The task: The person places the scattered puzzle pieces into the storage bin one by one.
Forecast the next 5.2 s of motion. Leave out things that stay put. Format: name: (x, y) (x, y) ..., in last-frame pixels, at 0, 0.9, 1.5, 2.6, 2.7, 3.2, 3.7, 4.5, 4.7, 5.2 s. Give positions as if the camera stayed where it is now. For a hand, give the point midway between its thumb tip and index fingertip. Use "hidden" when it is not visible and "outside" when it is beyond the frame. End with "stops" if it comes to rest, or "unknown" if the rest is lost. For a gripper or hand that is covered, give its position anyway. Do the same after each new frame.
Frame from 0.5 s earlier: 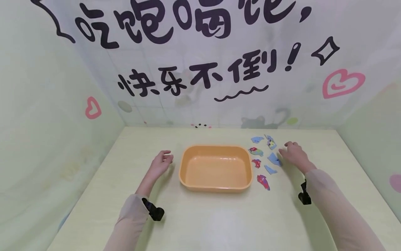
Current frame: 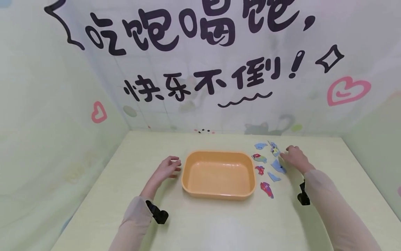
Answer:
blue and yellow patterned puzzle piece: (274, 149) (274, 149) (274, 150) (277, 149) (278, 149) (275, 146) (271, 145) (250, 146) (244, 147) (228, 154)
left hand: (174, 159) (179, 162) (181, 166) stops
right hand: (277, 152) (271, 155) (269, 157) (274, 156) (274, 155) (271, 149) (267, 147) (248, 146) (242, 147) (226, 151)

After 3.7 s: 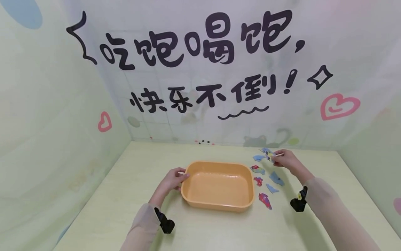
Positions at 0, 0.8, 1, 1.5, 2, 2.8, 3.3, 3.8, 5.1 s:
blue and yellow patterned puzzle piece: (268, 154) (249, 154) (242, 156) (227, 162) (213, 167) (205, 176) stops
right hand: (264, 156) (247, 155) (241, 156) (225, 160) (212, 166) (204, 173) (207, 171) (220, 166) (252, 161)

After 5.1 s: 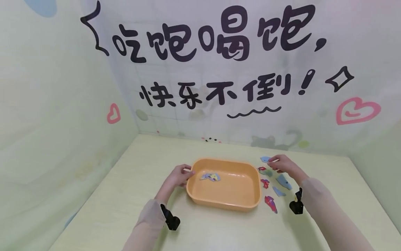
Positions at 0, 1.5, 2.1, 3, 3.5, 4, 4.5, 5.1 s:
small light blue puzzle piece: (265, 159) (262, 160) (263, 160) (271, 163) (271, 162) (268, 162) (263, 161) (246, 164)
right hand: (261, 163) (259, 163) (260, 163) (268, 166) (266, 164) (263, 163) (258, 161) (243, 164)

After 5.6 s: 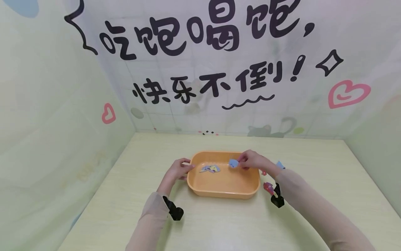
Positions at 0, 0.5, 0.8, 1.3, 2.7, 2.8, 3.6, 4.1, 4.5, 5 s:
red and green puzzle piece: (262, 160) (262, 160) (262, 160) (262, 160) (262, 160) (262, 160) (259, 158) (261, 157) (263, 155) (262, 151)
right hand: (231, 163) (227, 168) (227, 167) (232, 160) (258, 158) (256, 158) (253, 160) (253, 159) (255, 156) (253, 150)

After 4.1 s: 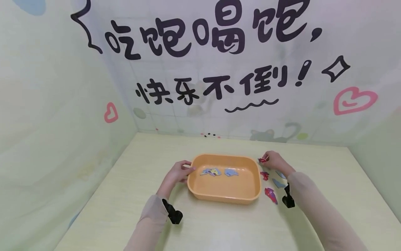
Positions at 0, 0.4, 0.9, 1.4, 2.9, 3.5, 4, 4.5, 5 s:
red and green puzzle piece: (263, 161) (266, 159) (264, 156) (253, 158) (246, 177) stops
right hand: (255, 163) (257, 160) (255, 154) (245, 156) (239, 171) (238, 164) (257, 158) (273, 164) (277, 173)

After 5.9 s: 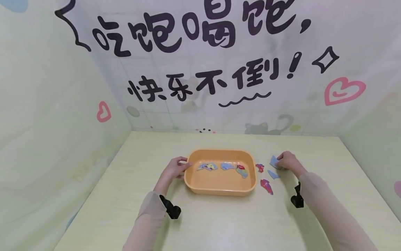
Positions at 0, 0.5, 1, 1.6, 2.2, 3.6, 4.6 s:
large light blue puzzle piece: (275, 162) (272, 158) (261, 152) (242, 156) (223, 164) (202, 177) (202, 177)
right hand: (270, 163) (267, 158) (255, 153) (236, 157) (217, 163) (201, 169) (240, 149)

